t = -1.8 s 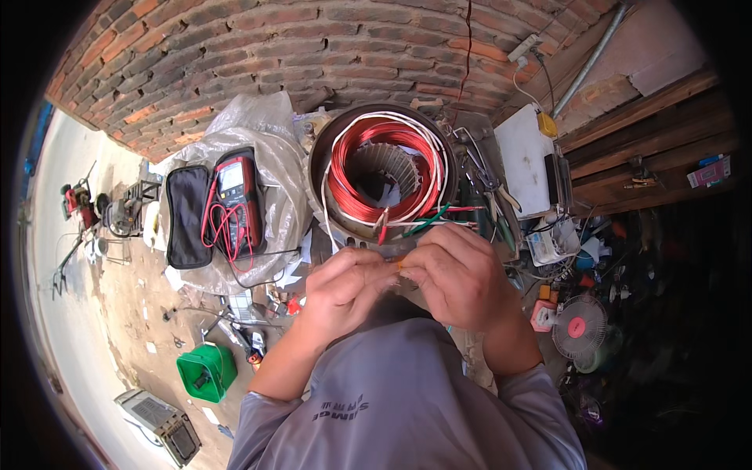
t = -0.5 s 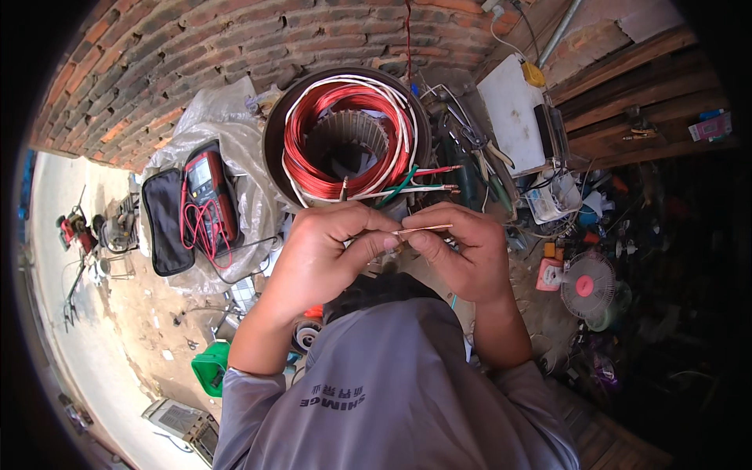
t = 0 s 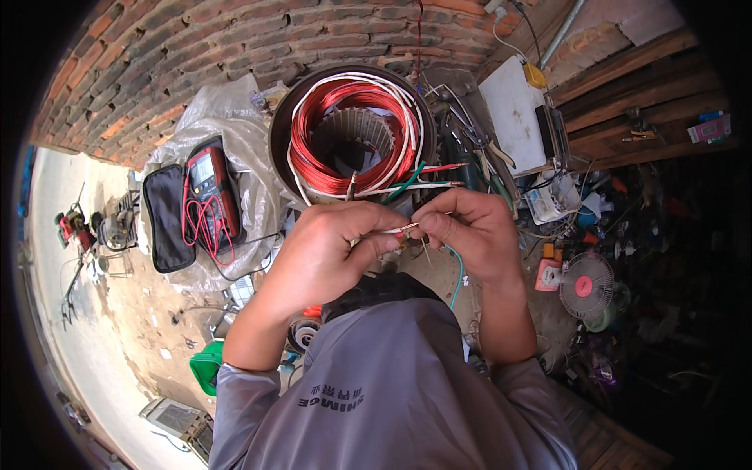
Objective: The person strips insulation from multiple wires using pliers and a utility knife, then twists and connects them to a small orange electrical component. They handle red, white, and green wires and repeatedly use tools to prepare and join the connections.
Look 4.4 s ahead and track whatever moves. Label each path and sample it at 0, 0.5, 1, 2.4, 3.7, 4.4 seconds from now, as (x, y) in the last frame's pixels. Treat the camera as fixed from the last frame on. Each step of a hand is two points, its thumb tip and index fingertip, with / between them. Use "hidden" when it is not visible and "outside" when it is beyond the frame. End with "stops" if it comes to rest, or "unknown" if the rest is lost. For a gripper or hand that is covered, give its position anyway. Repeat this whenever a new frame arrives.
white lead wire with copper tip: (308, 202) (306, 206) (311, 202) (322, 194) (316, 206) (309, 203)
thin bare copper wire strand: (411, 228) (420, 228) (417, 239) (411, 252) (408, 243) (405, 232)
left hand: (396, 244)/(399, 227) (392, 243)/(389, 230) (395, 246)/(396, 237) (395, 258)/(396, 248) (393, 266)/(396, 254) (387, 262)/(395, 245)
right hand: (421, 218)/(414, 218) (417, 231)/(412, 222) (424, 241)/(428, 231) (432, 258)/(414, 244) (411, 263)/(414, 255) (410, 271)/(415, 246)

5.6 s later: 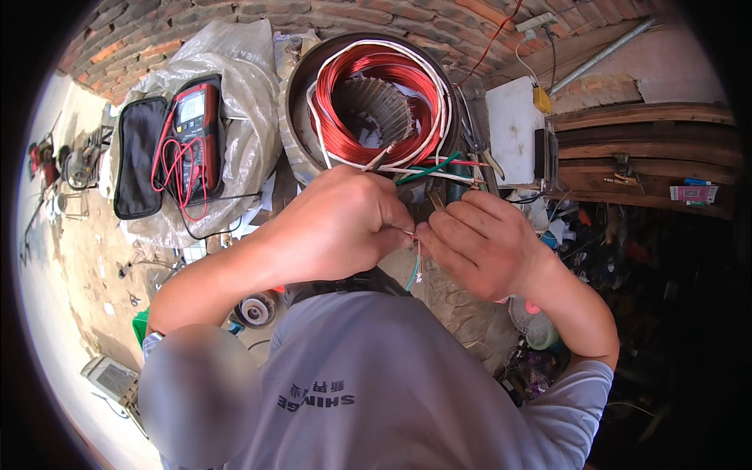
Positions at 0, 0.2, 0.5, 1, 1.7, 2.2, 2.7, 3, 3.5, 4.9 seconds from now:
white lead wire with copper tip: (329, 164) (331, 168) (324, 168) (327, 168) (326, 168) (323, 166) (331, 179) (316, 159) (326, 170) (316, 181)
thin bare copper wire strand: (418, 250) (419, 227) (423, 219) (417, 231) (415, 246) (421, 227) (412, 236) (419, 231) (409, 230) (446, 192)
left hand: (399, 238)/(405, 228) (401, 239)/(406, 228) (399, 239)/(403, 226) (396, 236)/(404, 225) (393, 240)/(401, 228) (392, 242)/(402, 227) (393, 242)/(401, 232) (393, 236)/(401, 221) (393, 237)/(400, 227) (369, 240)/(372, 227)
right hand: (432, 245)/(433, 235) (418, 239)/(425, 236) (426, 230)/(430, 229) (419, 241)/(421, 223) (427, 250)/(429, 234) (426, 248)/(427, 226) (418, 255)/(417, 240) (428, 242)/(427, 215) (416, 235)/(423, 235) (448, 196)/(448, 197)

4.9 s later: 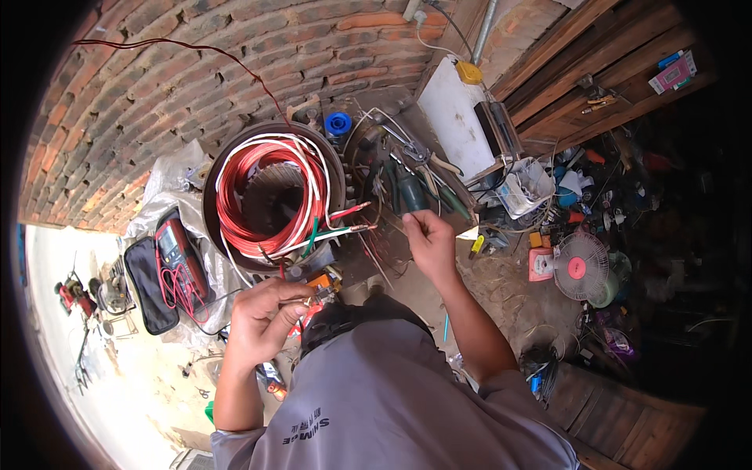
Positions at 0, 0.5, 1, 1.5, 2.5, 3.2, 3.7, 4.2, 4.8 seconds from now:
green-handled combination pliers: (431, 184) (431, 184) (404, 150) (457, 229) (418, 244) (430, 278) (419, 235) (417, 230) (381, 261)
left hand: (305, 307)/(306, 295) (311, 289)/(311, 284) (316, 287)/(318, 278) (320, 293)/(326, 281) (318, 295)/(323, 284) (318, 301)/(323, 289) (306, 293)/(317, 289) (298, 281)/(315, 274) (290, 278)/(300, 266)
right hand: (396, 224)/(399, 224) (365, 175)/(379, 176) (385, 145)/(394, 153) (449, 256)/(450, 235) (440, 256)/(431, 235) (457, 323)/(443, 329) (442, 242)/(431, 224) (454, 258)/(428, 240) (405, 296)/(389, 272)

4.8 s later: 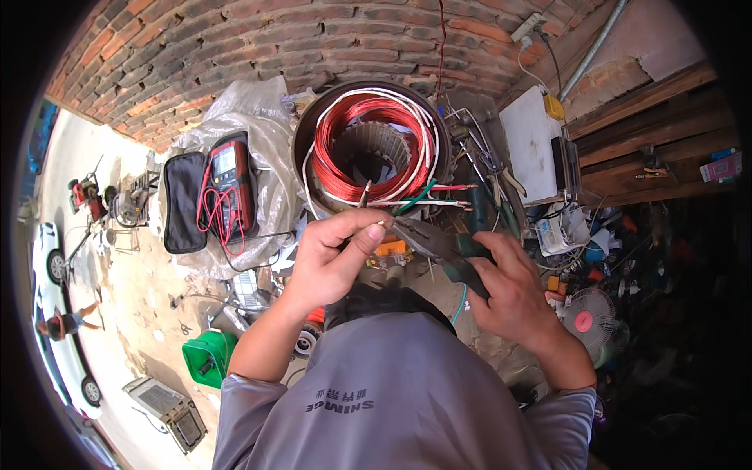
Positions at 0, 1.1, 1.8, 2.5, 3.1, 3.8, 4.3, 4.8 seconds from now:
green-handled combination pliers: (449, 248) (433, 270) (477, 226) (472, 206) (470, 223) (482, 256) (478, 237) (476, 242)
white lead wire with copper tip: (316, 215) (324, 224) (310, 198) (311, 199) (315, 207) (323, 218) stops
left hand: (377, 231)/(389, 223) (385, 226)/(390, 213) (377, 234)/(384, 238) (378, 235)/(388, 237) (378, 246)/(384, 240) (381, 253)/(387, 241) (377, 254)/(388, 240) (377, 258)/(386, 247)
right hand: (470, 285)/(468, 257) (445, 312)/(452, 294) (513, 249)/(508, 232) (509, 205)/(507, 192) (518, 229)/(506, 215) (529, 296)/(503, 299) (526, 265)/(506, 237) (530, 270)/(511, 246)

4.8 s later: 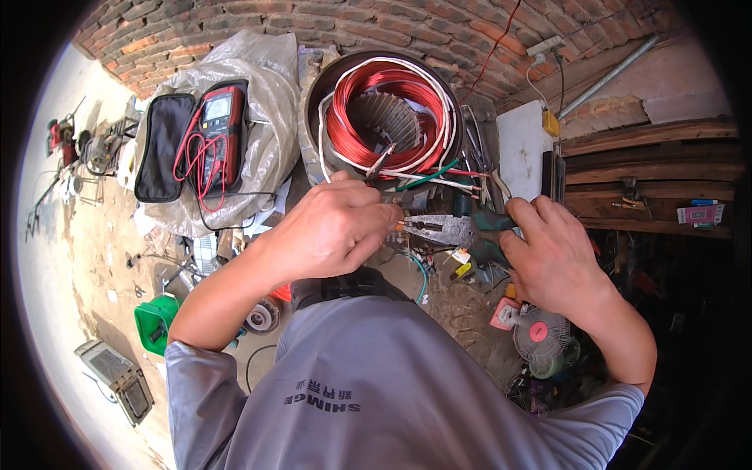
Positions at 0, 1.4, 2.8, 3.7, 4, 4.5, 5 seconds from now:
green-handled combination pliers: (475, 231) (463, 178) hidden hidden hidden hidden hidden
white lead wire with copper tip: (327, 177) (348, 201) (372, 189) (386, 141) (382, 171) (386, 182) (388, 174)
left hand: (378, 231)/(390, 221) (335, 209)/(321, 169) (356, 196)/(344, 179) (363, 144)/(358, 135) (358, 179)/(361, 168) (374, 195)/(367, 176) (371, 194)/(373, 173)
right hand: (523, 266)/(510, 239) (442, 202)/(453, 192) (404, 196)/(408, 181) (416, 153)/(423, 152) (419, 166)/(433, 161) (414, 174)/(423, 176) (408, 169)/(413, 169)

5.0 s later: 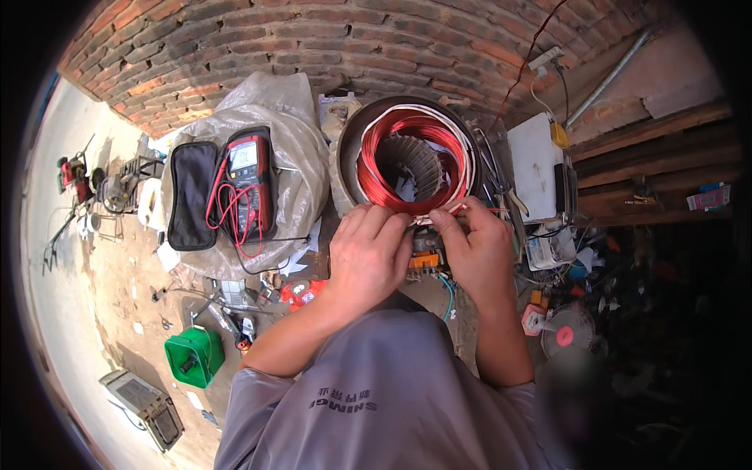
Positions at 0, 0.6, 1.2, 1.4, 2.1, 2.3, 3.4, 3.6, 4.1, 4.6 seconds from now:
white lead wire with copper tip: (419, 219) (405, 208) (443, 217) stops
yellow-sleeved terminal wire: hidden hidden (362, 251) (360, 246) (348, 238) (344, 240) (352, 246) stops
left hand: (404, 236)/(406, 218) (403, 227)/(392, 219) (363, 268)/(363, 256) (361, 260)/(364, 251) (344, 249)/(354, 245) (346, 256)/(356, 244) (360, 259)/(359, 256) stops
right hand: (436, 212)/(441, 209) (414, 210)/(425, 206) (401, 285)/(402, 276) (376, 274)/(388, 269) (363, 269)/(360, 265) (345, 264)/(342, 260) (363, 264)/(356, 257) (355, 262)/(344, 260) (360, 259)/(353, 255) (365, 264)/(352, 263)

